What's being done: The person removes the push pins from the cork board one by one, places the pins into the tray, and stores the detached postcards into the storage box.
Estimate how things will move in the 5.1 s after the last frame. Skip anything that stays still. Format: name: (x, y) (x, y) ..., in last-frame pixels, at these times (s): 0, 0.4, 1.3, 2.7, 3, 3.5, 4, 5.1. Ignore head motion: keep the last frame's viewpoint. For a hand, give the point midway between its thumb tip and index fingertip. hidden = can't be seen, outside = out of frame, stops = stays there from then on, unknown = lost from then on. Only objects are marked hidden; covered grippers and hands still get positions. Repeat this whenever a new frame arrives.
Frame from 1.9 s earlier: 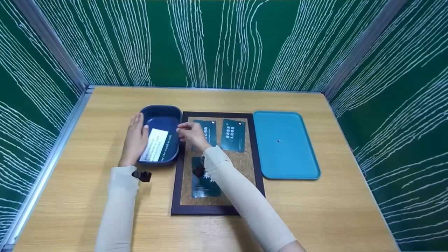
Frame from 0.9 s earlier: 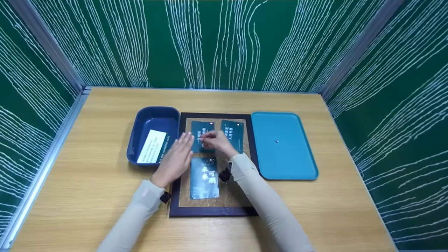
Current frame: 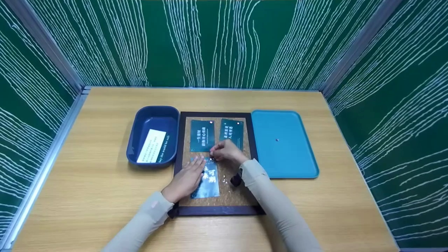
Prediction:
left hand: (214, 166) (217, 171) (218, 175) stops

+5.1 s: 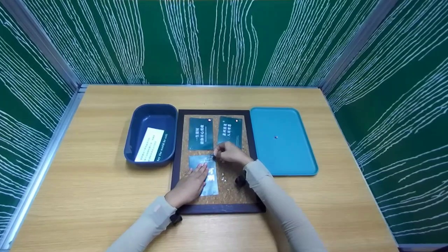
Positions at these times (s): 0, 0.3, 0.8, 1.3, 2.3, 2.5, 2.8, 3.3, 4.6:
small metal push pin: (213, 155) (219, 151) (232, 147) (242, 142) (266, 139) (270, 138) (275, 138) (280, 136) (279, 137)
right hand: (225, 154) (230, 150) (242, 145) (253, 142) (276, 137) (280, 137) (285, 137) (291, 137) (291, 137)

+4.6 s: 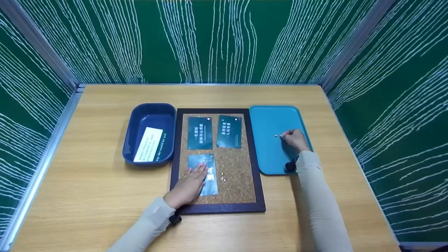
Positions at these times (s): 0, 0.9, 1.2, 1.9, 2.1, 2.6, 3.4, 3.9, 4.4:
right hand: (291, 135) (291, 136) (291, 136) (292, 135) (293, 134) (294, 126) (281, 122) (265, 127) (247, 136)

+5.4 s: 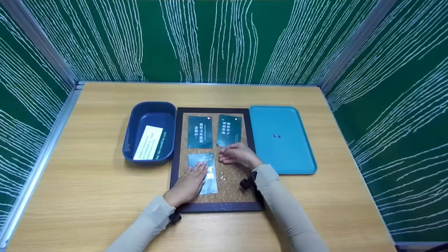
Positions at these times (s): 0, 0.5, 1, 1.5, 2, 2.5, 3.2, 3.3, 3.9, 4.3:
right hand: (230, 151) (227, 154) (226, 154) (226, 155) (226, 155) (226, 155) (224, 156) stops

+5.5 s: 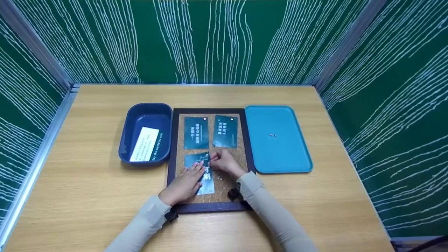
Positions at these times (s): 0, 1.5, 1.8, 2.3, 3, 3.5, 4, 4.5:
left hand: (213, 173) (166, 131) (150, 126) (133, 124) (128, 131) stops

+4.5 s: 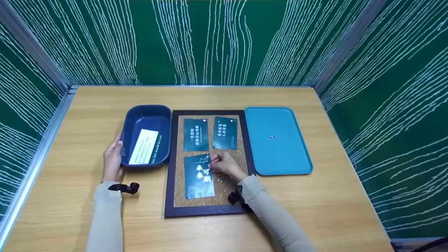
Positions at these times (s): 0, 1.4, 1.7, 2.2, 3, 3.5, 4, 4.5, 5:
teal postcard with large white characters: (199, 176) (193, 168) (189, 164) (183, 157) (168, 140) (161, 134) (154, 134) (149, 139) (147, 142)
right hand: (219, 164) (213, 152) (211, 148) (205, 141) (191, 127) (185, 122) (177, 123) (171, 128) (168, 131)

